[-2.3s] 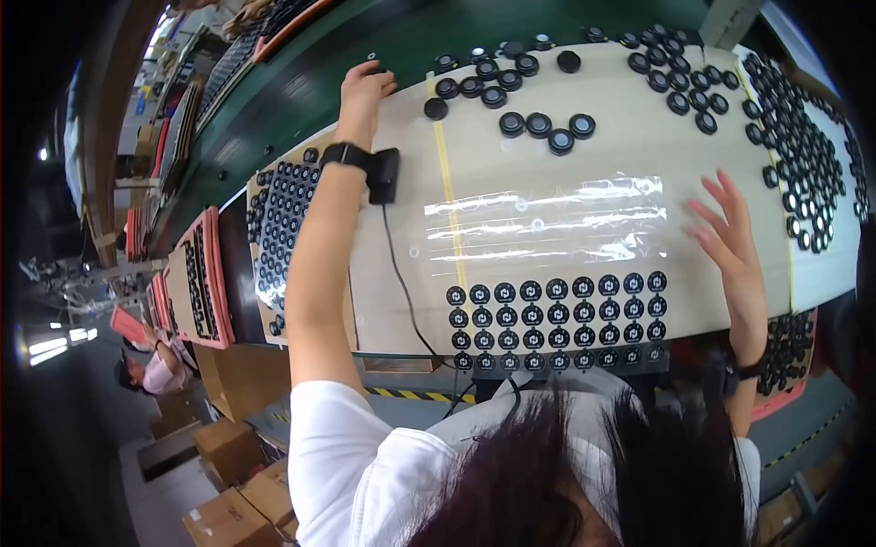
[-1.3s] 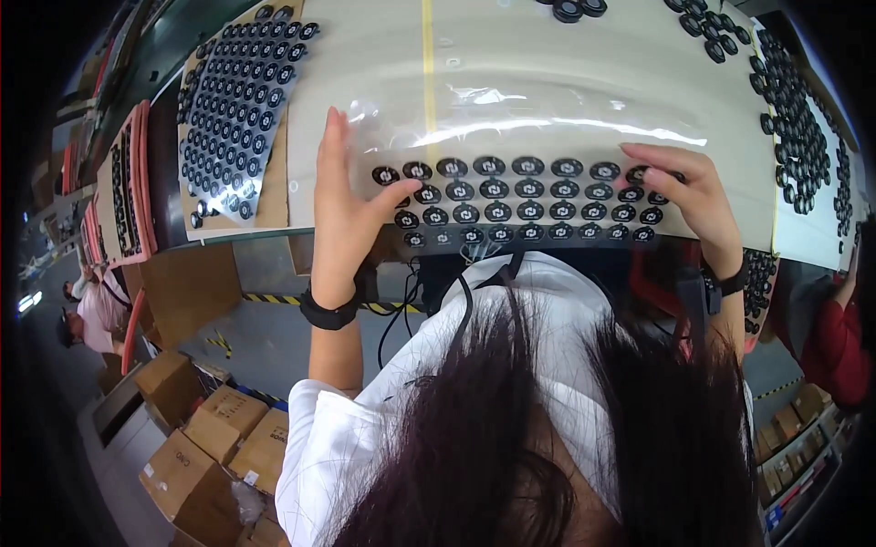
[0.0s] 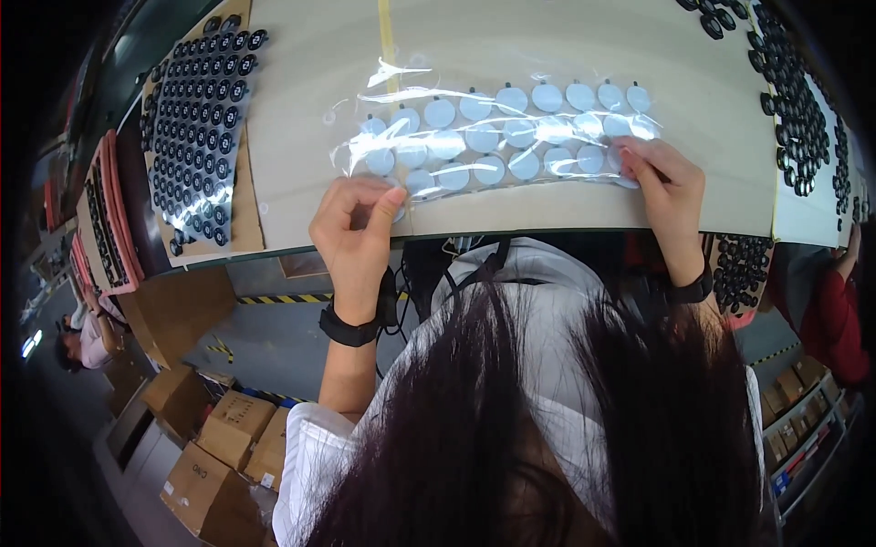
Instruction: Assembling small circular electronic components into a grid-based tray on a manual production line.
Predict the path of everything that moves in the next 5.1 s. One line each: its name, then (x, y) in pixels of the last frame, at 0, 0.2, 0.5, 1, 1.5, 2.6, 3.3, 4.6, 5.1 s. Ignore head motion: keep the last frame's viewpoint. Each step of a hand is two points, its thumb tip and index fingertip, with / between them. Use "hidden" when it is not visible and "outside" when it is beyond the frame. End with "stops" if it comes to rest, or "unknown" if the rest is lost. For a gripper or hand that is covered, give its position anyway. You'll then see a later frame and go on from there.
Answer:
clear sheet of round stickers: (504, 137) (503, 138) (510, 156) (510, 152) (514, 144) (506, 122) (510, 123) (492, 135) (492, 135)
round black component: hidden hidden hidden hidden hidden hidden hidden (770, 152) (608, 24)
left hand: (401, 195)/(392, 201) (407, 192)/(390, 204) (411, 203)/(388, 211) (420, 208)/(392, 219) (480, 240)/(477, 190) (410, 230)/(421, 179) (366, 221)/(328, 177) (411, 246)/(418, 219) (416, 246)/(432, 224)
right hand: (631, 158)/(625, 146) (631, 156)/(626, 147) (637, 175)/(634, 166) (613, 177)/(642, 172) (609, 173)/(643, 148) (646, 187)/(658, 137) (678, 160)/(713, 101) (741, 164)/(775, 119) (611, 37)/outside

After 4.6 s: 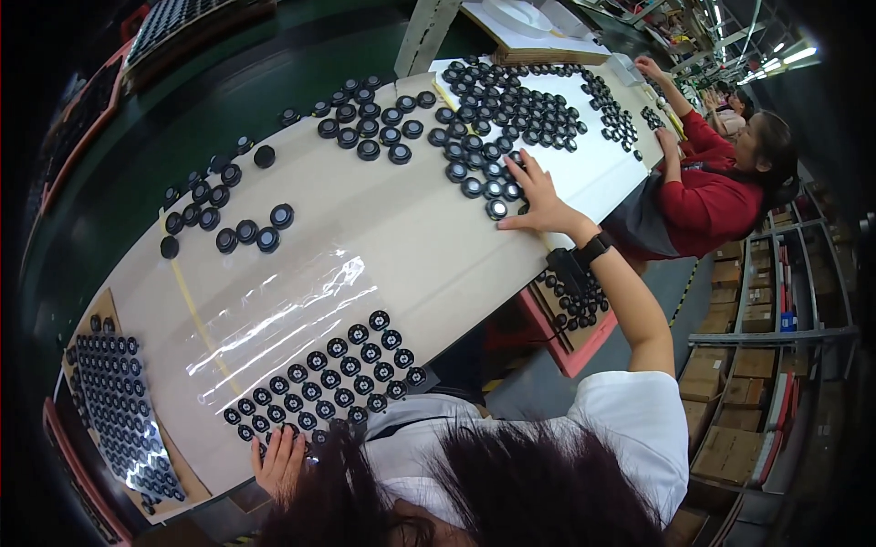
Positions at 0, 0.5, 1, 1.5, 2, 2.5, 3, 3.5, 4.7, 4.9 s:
round black component: (497, 209) (309, 252) (260, 273) stops
right hand: (501, 225)/(508, 159) (335, 233)/(320, 179) (471, 264)/(467, 199) (355, 207)/(339, 148) (320, 153)/(315, 108) (327, 157)/(317, 103) (519, 122)/(530, 100) (455, 146)/(462, 108) (516, 235)/(522, 188) (478, 229)/(492, 174)

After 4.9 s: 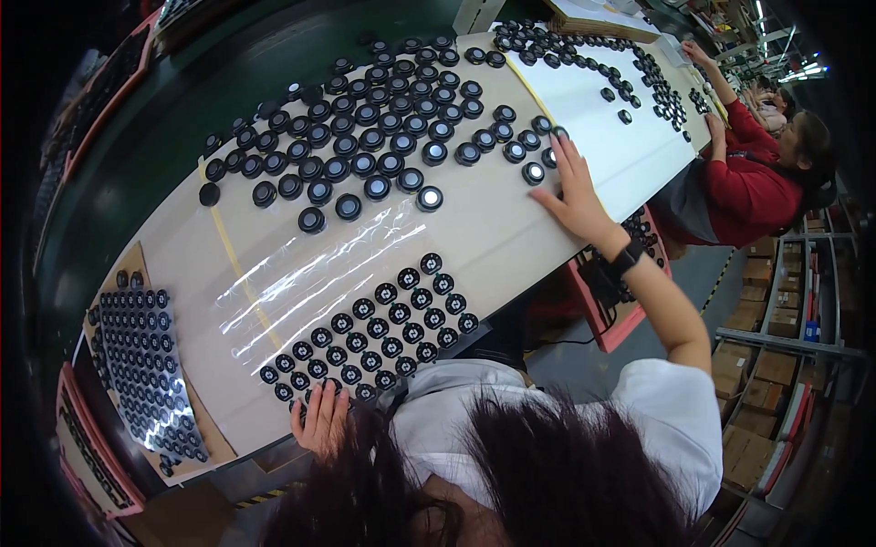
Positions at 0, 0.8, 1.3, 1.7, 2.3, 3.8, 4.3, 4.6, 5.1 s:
round black component: (312, 219) (312, 219) (299, 234) (284, 209) (209, 327) (170, 203) (116, 225) stops
round black component: (209, 194) (209, 194) (209, 194) (209, 194) (209, 194) (209, 194) (211, 188) (200, 189) (237, 245)
round black logo sticker: hidden (357, 302) (357, 302) (366, 306) (245, 296) hidden hidden hidden hidden
round black logo sticker: hidden hidden hidden hidden (341, 317) (341, 317) (341, 317) (354, 332) (252, 238)
left hand: (349, 411)/(341, 391) (331, 429)/(313, 390) (303, 245)/(291, 221) (313, 217)/(301, 192) (284, 297)/(261, 238) (191, 202)/(192, 170) (213, 189)/(198, 186) (214, 189)/(202, 179) (261, 264)/(245, 208)
right hand: (533, 193)/(549, 139) (421, 259)/(407, 243) (366, 283)/(368, 275) (370, 292)/(371, 286) (262, 259)/(289, 254) (345, 290)/(333, 267) (345, 306)/(345, 296) (355, 318)/(355, 312) (259, 224)/(279, 221)

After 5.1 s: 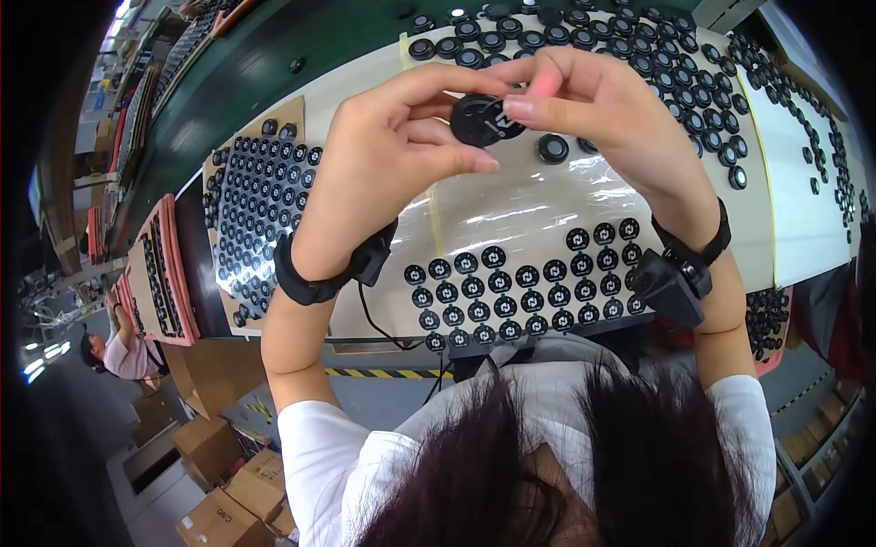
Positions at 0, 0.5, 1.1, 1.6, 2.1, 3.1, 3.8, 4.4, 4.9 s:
round black component: (476, 119) (501, 144) (499, 142) (501, 148) (297, 40) (252, 100) stops
round black component: (553, 148) (553, 148) (553, 148) (553, 148) (553, 148) (435, 103) (506, 222) (515, 212) (517, 222)
round black logo sticker: (504, 119) (512, 141) (498, 143) (501, 152) hidden hidden hidden hidden hidden
round black logo sticker: (493, 257) (493, 257) (493, 257) (493, 257) (493, 257) (506, 190) (514, 216) (509, 196) hidden
left hand: (488, 151)/(491, 86) (487, 179)/(496, 104) (489, 181)/(498, 99) (503, 180)/(511, 104) (307, 41)/(292, 31) (446, 124)/(447, 75) (486, 213)/(482, 143) (507, 212)/(490, 133) (476, 222)/(498, 172)
right hand: (516, 108)/(536, 117) (520, 120)/(548, 131) (508, 116)/(529, 127) (502, 165)/(522, 130) (511, 245)/(507, 219) (516, 188)/(532, 193) (547, 240)/(553, 231) (511, 172)/(527, 183) (531, 163)/(551, 125)

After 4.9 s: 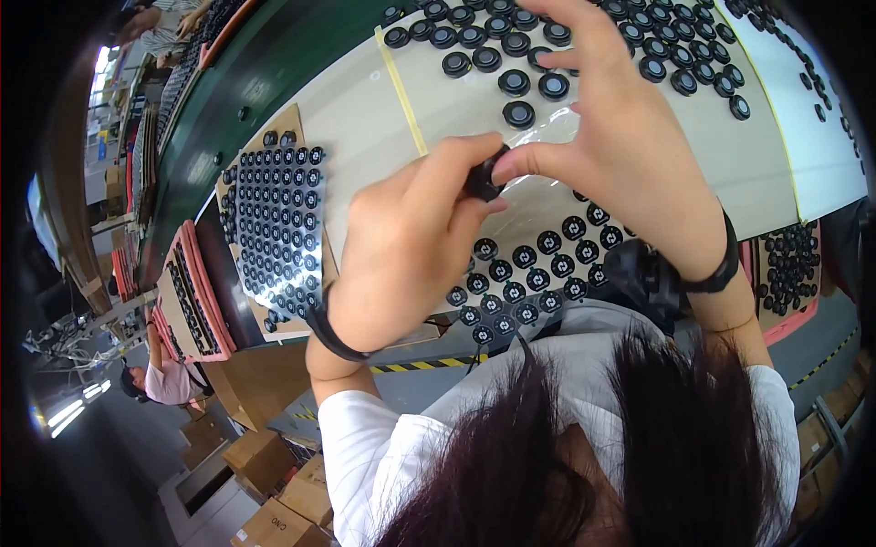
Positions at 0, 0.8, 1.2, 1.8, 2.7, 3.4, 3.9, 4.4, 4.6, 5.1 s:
round black component: (489, 172) (279, 58) (279, 58) (279, 58) (279, 58) (279, 58) hidden hidden hidden hidden
round black component: (396, 37) (399, 41) (383, 54) (450, 118) (445, 158) (356, 55) (288, 73) stops
round black component: (519, 115) (519, 115) (519, 115) (519, 115) (519, 115) (519, 115) (519, 115) (505, 104) (439, 116) (452, 191)
round black logo sticker: (485, 249) (488, 263) (489, 268) (484, 116) (464, 145) hidden hidden hidden hidden hidden
round black logo sticker: (463, 267) (463, 267) (463, 267) (463, 267) (463, 267) (463, 267) (463, 267) (466, 290) (468, 222) (468, 184)
left hand: (468, 189)/(476, 133) (405, 52)/(399, 31) (383, 43)/(397, 42) (469, 143)/(465, 81) (459, 167)/(467, 91) (353, 51)/(358, 23) (440, 65)/(435, 43) (509, 130)/(517, 92) (465, 146)/(460, 89) (492, 214)/(466, 127)
right hand: (507, 118)/(518, 77) (486, 251)/(486, 231) (493, 263)/(505, 248) (504, 97)/(536, 109) (471, 116)/(494, 124) (463, 160)/(476, 149) (467, 251)/(472, 246) (467, 271)/(471, 264) (483, 219)/(495, 211) (496, 172)/(509, 157)

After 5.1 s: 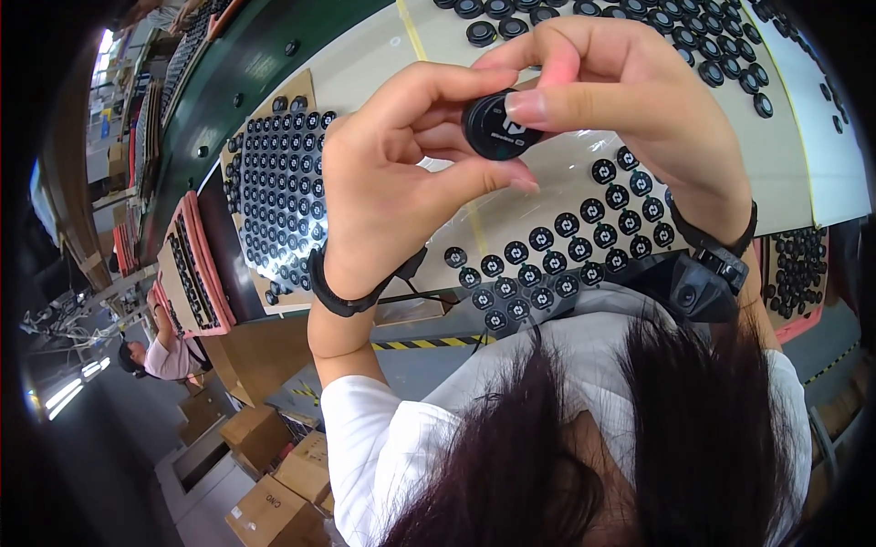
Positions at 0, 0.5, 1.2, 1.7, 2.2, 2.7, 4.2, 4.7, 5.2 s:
round black component: (497, 126) (503, 118) (314, 29) (306, 18) (306, 18) (306, 18) hidden hidden hidden
round black component: (536, 55) (536, 55) (536, 55) (536, 55) (525, 45) (493, 89) (433, 19) (348, 12) (348, 12)
round black logo sticker: (454, 257) (454, 257) (454, 257) (454, 257) (458, 271) (547, 98) hidden hidden hidden
left hand: (523, 170)/(501, 78) (526, 165)/(491, 68) (353, 30)/(349, 6) (474, 35)/(464, 16) (526, 75)/(528, 43) (502, 122)/(468, 48) (417, 49)/(424, 10) (458, 22)/(452, 5) (567, 82)/(573, 55)
right hand: (533, 123)/(546, 110) (506, 97)/(527, 106) (479, 190)/(486, 180) (461, 240)/(465, 234) (462, 256)/(466, 248) (564, 101)/(579, 93) (608, 97)/(617, 66) (618, 136)/(619, 124) (620, 152)/(616, 146)

